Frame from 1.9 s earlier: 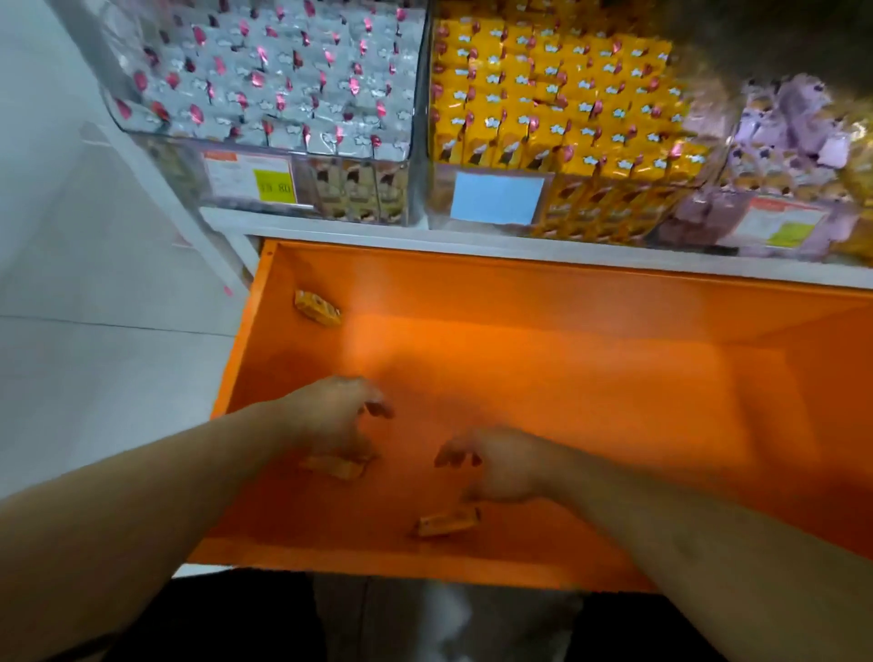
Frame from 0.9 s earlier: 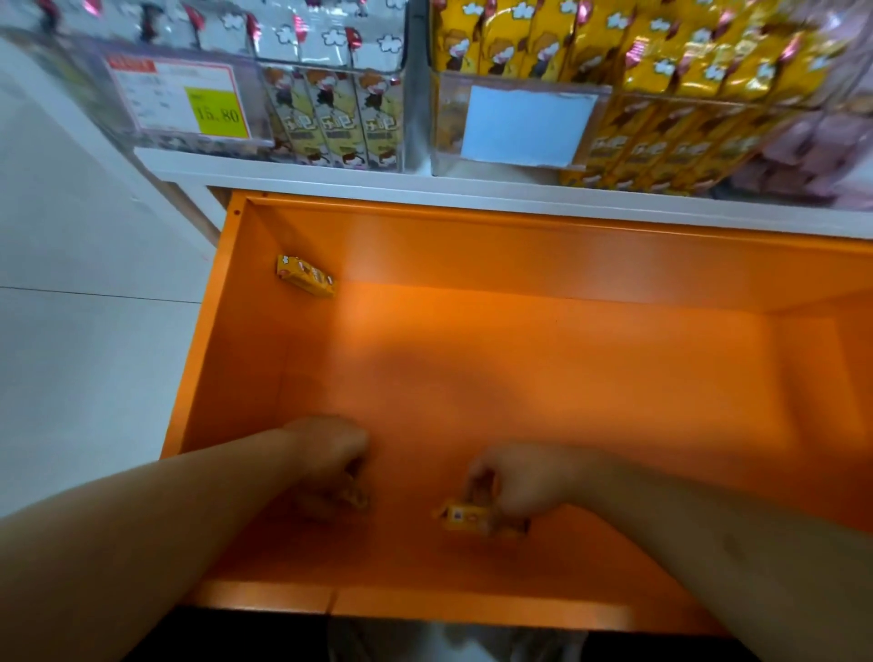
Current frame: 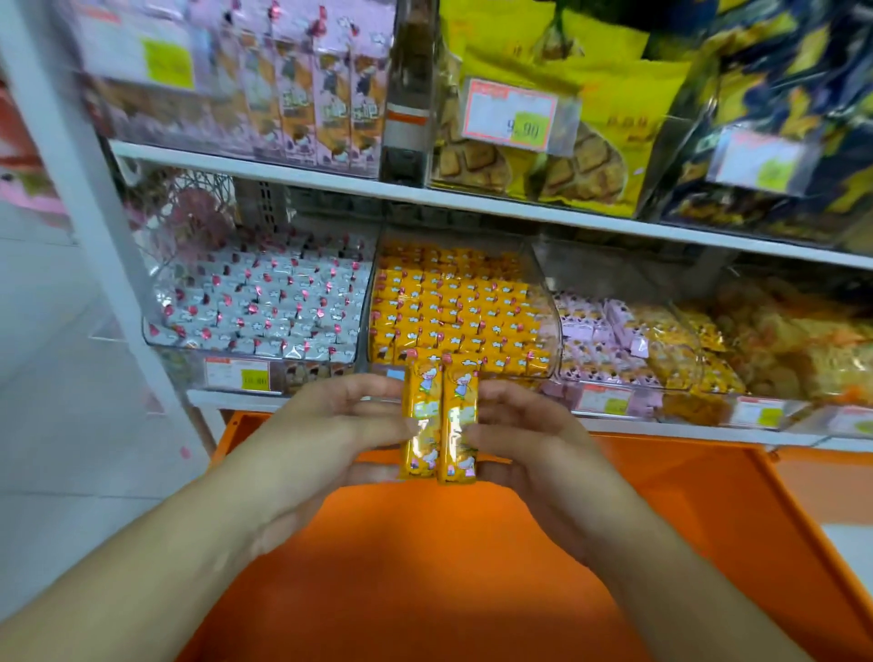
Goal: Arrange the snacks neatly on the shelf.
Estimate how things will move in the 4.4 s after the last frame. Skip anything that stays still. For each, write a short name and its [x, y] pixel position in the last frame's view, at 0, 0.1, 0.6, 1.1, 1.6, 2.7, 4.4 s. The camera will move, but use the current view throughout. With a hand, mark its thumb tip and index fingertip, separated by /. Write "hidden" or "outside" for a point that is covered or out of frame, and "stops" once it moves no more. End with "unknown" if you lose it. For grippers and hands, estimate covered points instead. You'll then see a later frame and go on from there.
orange wrapped snack bar: [423, 416] [418, 412] [418, 377] [425, 315] [427, 329] [435, 348] hidden
orange wrapped snack bar: [460, 420] [453, 415] [448, 395] [458, 323] [455, 338] [457, 355] hidden
left hand: [416, 431]/[421, 404] [417, 433]/[419, 401] [427, 386]/[428, 344] [426, 329]/[422, 298] [425, 342]/[424, 317] [430, 348]/[431, 333] [227, 496]/[229, 438]
right hand: [465, 438]/[454, 403] [458, 430]/[451, 394] [440, 389]/[445, 349] [458, 323]/[459, 286] [453, 344]/[444, 309] [455, 354]/[450, 337] [267, 508]/[271, 459]

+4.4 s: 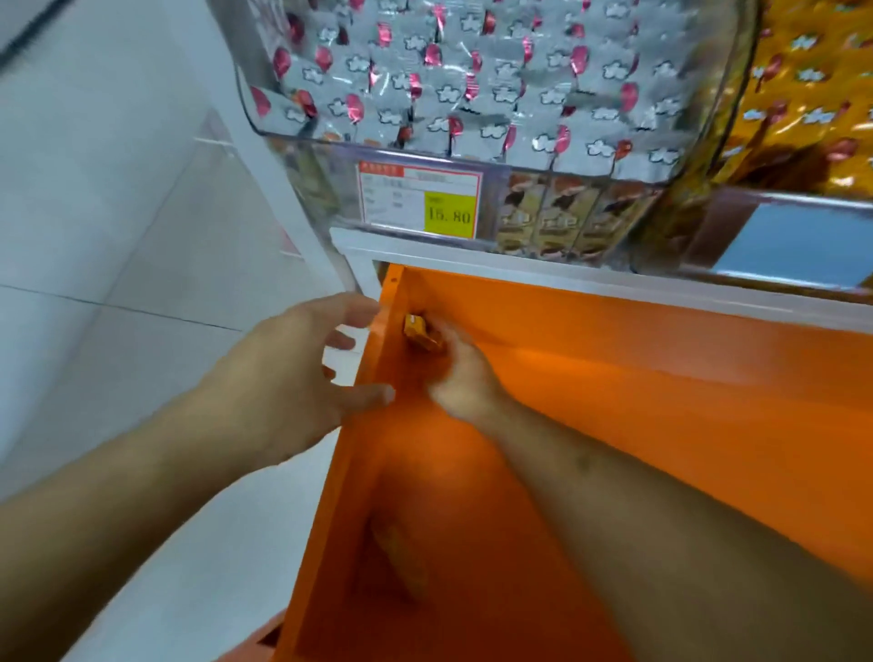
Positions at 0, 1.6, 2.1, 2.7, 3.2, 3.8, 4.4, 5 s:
orange wrapped snack bar: [423, 332] hidden hidden hidden hidden hidden outside outside
orange wrapped snack bar: [400, 557] [448, 561] [596, 458] hidden hidden hidden outside outside
right hand: [427, 383]/[427, 323] [442, 568]/[439, 558] [609, 452]/[559, 387] unknown

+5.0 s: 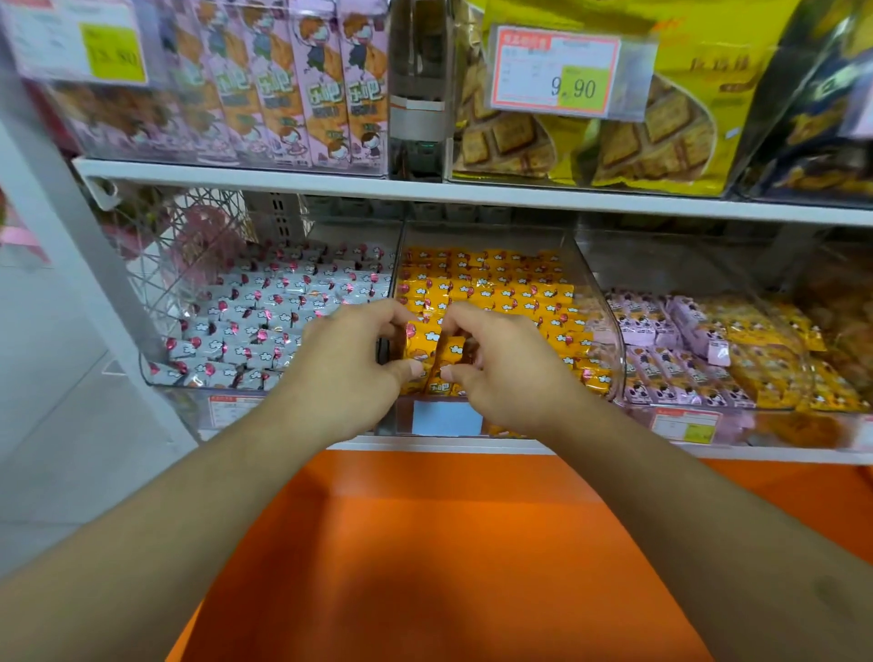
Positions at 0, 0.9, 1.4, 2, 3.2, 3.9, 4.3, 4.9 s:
orange wrapped snack bar: [423, 344] [406, 368] stops
orange wrapped snack bar: [452, 349] [437, 370] [438, 366] [439, 366] [438, 373] [438, 373] [434, 356] [429, 363]
left hand: [420, 359]/[417, 323] [410, 375]/[410, 347] [410, 380]/[410, 339] [405, 382]/[403, 350] [406, 372]/[408, 355] [405, 356]/[407, 351] [402, 355]/[403, 349] [403, 360]/[405, 357]
right hand: [444, 369]/[444, 343] [440, 383]/[429, 353] [411, 379]/[413, 339] [414, 374]/[418, 341] [438, 339]/[417, 339] [427, 333]/[420, 338] [408, 385]/[410, 336] [407, 388]/[418, 354]

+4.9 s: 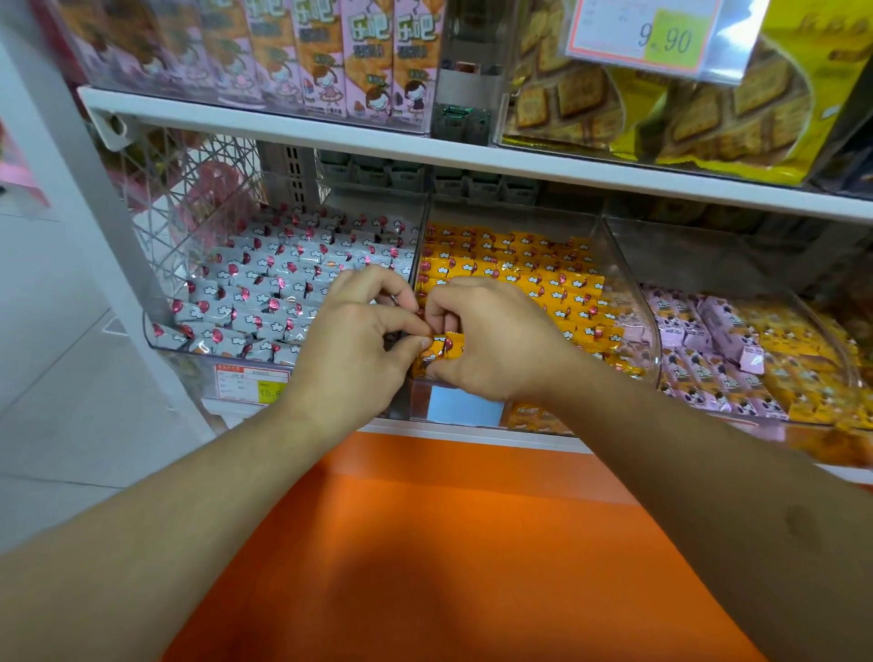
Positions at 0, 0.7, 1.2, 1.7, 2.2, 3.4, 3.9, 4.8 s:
left hand: [424, 342]/[427, 338] [428, 349]/[427, 346] [419, 369]/[423, 328] [420, 371]/[416, 338] [419, 366]/[419, 349] [417, 362]/[419, 335] [420, 360]/[412, 298] [419, 360]/[411, 299]
right hand: [427, 372]/[441, 336] [427, 368]/[436, 340] [421, 361]/[421, 328] [436, 370]/[436, 347] [432, 370]/[433, 343] [422, 372]/[424, 339] [428, 367]/[414, 335] [430, 366]/[408, 335]

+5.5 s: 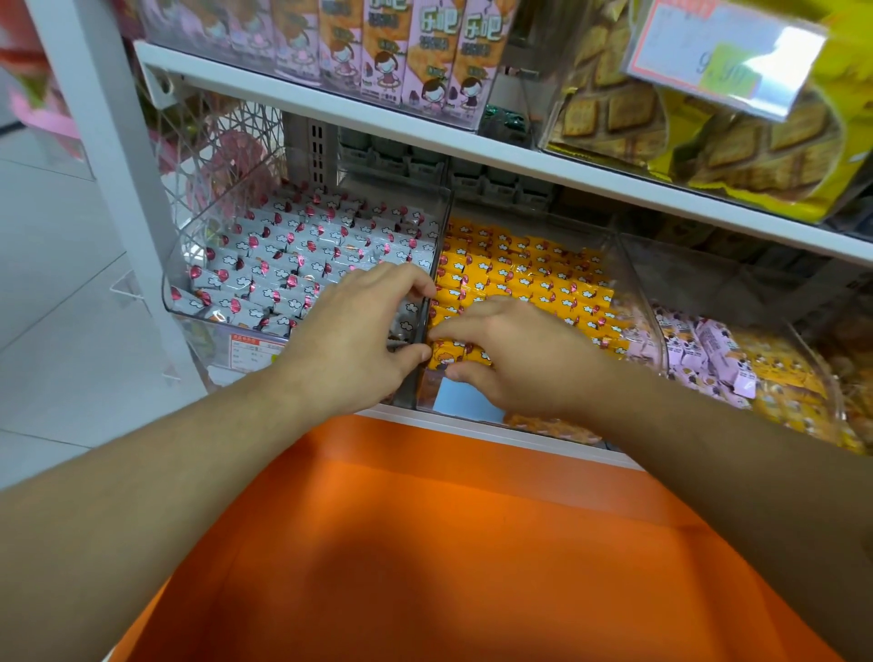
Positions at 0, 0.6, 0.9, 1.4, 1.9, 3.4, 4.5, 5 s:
left hand: [433, 351]/[434, 290] [432, 353]/[433, 291] [431, 354]/[433, 291] [432, 349]/[450, 310] [459, 354]/[468, 314] [438, 365]/[447, 345] [450, 353]/[448, 325] [450, 360]/[447, 297]
right hand: [442, 364]/[425, 328] [443, 362]/[433, 331] [442, 359]/[428, 326] [473, 361]/[466, 315] [487, 373]/[479, 338] [466, 312]/[456, 310] [445, 365]/[453, 292] [438, 364]/[452, 289]

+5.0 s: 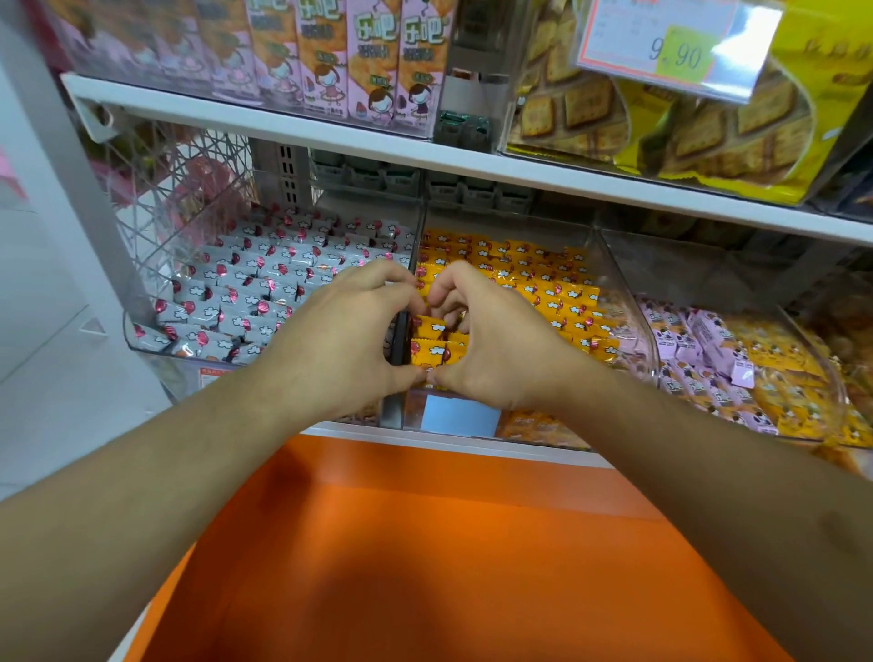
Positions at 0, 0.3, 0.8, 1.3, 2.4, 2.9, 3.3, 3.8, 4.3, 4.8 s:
left hand: [431, 377]/[423, 311] [426, 382]/[418, 330] [418, 367]/[417, 348] [418, 360]/[424, 344] [510, 360]/[495, 322] [544, 378]/[532, 330] [555, 377]/[541, 320] [553, 381]/[522, 318] [542, 375]/[517, 310] [497, 555]/[511, 483]
right hand: [419, 382]/[427, 303] [415, 385]/[421, 314] [419, 368]/[415, 323] [426, 363]/[423, 337] [537, 396]/[532, 344] [576, 390]/[572, 344] [574, 376]/[576, 344] [584, 379]/[586, 315] [575, 366]/[571, 312] [593, 525]/[586, 467]

